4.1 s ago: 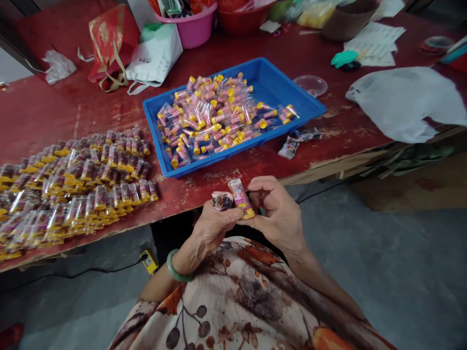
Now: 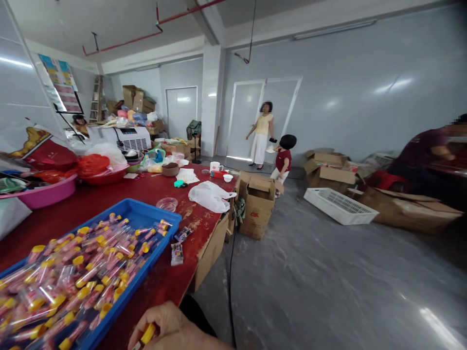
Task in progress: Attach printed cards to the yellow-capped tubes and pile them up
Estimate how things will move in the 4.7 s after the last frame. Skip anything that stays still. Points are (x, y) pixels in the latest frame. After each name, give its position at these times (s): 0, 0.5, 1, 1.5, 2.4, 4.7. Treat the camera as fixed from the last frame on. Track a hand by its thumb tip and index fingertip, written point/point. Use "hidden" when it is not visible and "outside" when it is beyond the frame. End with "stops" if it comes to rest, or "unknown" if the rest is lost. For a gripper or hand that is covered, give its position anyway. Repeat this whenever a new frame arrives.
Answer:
yellow-capped tube: (146, 337) (148, 339) (150, 324) (170, 338) outside outside
right hand: outside/(132, 349) outside (147, 340)/(140, 317) (169, 339)/(170, 317) outside outside

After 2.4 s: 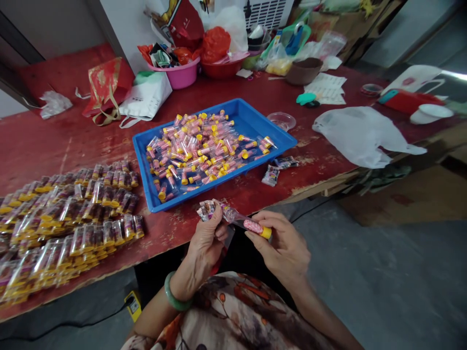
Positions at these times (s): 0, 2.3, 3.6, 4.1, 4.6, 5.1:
stack of printed cards: (210, 209) hidden (205, 220) (198, 220) (203, 222) (199, 220)
yellow-capped tube: (250, 226) (242, 229) (235, 244) (235, 244) (238, 241) (242, 238)
right hand: (250, 233)/(258, 225) (247, 238)/(251, 235) (231, 228)/(232, 235) (231, 235)/(233, 241) (228, 235)/(224, 232) (237, 232)/(230, 223)

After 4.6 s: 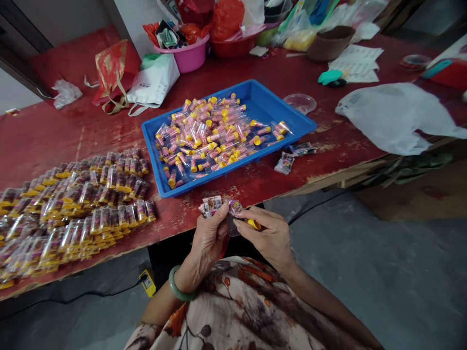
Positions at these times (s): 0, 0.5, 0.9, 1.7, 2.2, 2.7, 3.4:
stack of printed cards: (213, 206) (209, 204) (209, 204) (209, 205) (211, 216) (189, 225) (152, 249)
yellow-capped tube: (248, 226) (253, 223) (267, 216) (246, 221) (231, 215) (206, 222) (167, 239)
left hand: (230, 203)/(221, 218) (222, 202)/(216, 213) (222, 202)/(215, 212) (225, 206)/(219, 219) (236, 227)/(228, 223) (208, 238)/(206, 227) (171, 259)/(174, 242)
right hand: (238, 220)/(234, 217) (247, 217)/(241, 207) (268, 216)/(269, 212) (247, 230)/(251, 221) (232, 231)/(245, 216) (214, 236)/(212, 224) (185, 249)/(170, 250)

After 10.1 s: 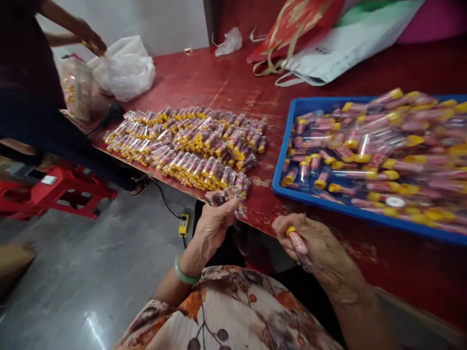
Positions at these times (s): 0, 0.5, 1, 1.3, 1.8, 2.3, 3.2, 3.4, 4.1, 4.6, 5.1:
stack of printed cards: (220, 198) (229, 201) (227, 202) (232, 203) (246, 211) (256, 216) (258, 218) (255, 217) (248, 220) (162, 173) (190, 183)
yellow-capped tube: (300, 247) (280, 221) (268, 222) (267, 222) (273, 215) (281, 219) (281, 215) (279, 214) (270, 216) (173, 168) hidden
left hand: (239, 197)/(224, 205) (248, 198)/(234, 209) (248, 198)/(237, 209) (253, 204)/(241, 215) (276, 222)/(263, 217) (285, 230)/(266, 229) (287, 229)/(269, 230) (285, 227)/(265, 231) (272, 227)/(261, 232) (185, 175)/(177, 177) unknown
right hand: (293, 214)/(281, 229) (283, 222)/(283, 216) (266, 227)/(274, 221) (264, 233)/(271, 221) (275, 237)/(295, 209) (297, 240)/(295, 233) (296, 234)/(293, 233) (290, 233)/(290, 231) (276, 237)/(271, 240) (277, 237)/(280, 233) (341, 190)/(339, 195)

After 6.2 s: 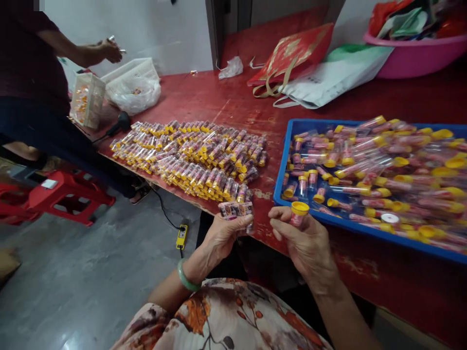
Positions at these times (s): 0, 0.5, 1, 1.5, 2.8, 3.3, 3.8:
stack of printed cards: (236, 210) (237, 217) (218, 204) (217, 208) hidden hidden (204, 236)
yellow-capped tube: (298, 218) (279, 216) (270, 221) (259, 225) hidden hidden (223, 233)
left hand: (254, 218)/(248, 211) (252, 216)/(249, 212) (231, 202)/(227, 197) (228, 203)/(227, 204) unknown
right hand: (272, 223)/(284, 227) (259, 222)/(267, 217) unknown

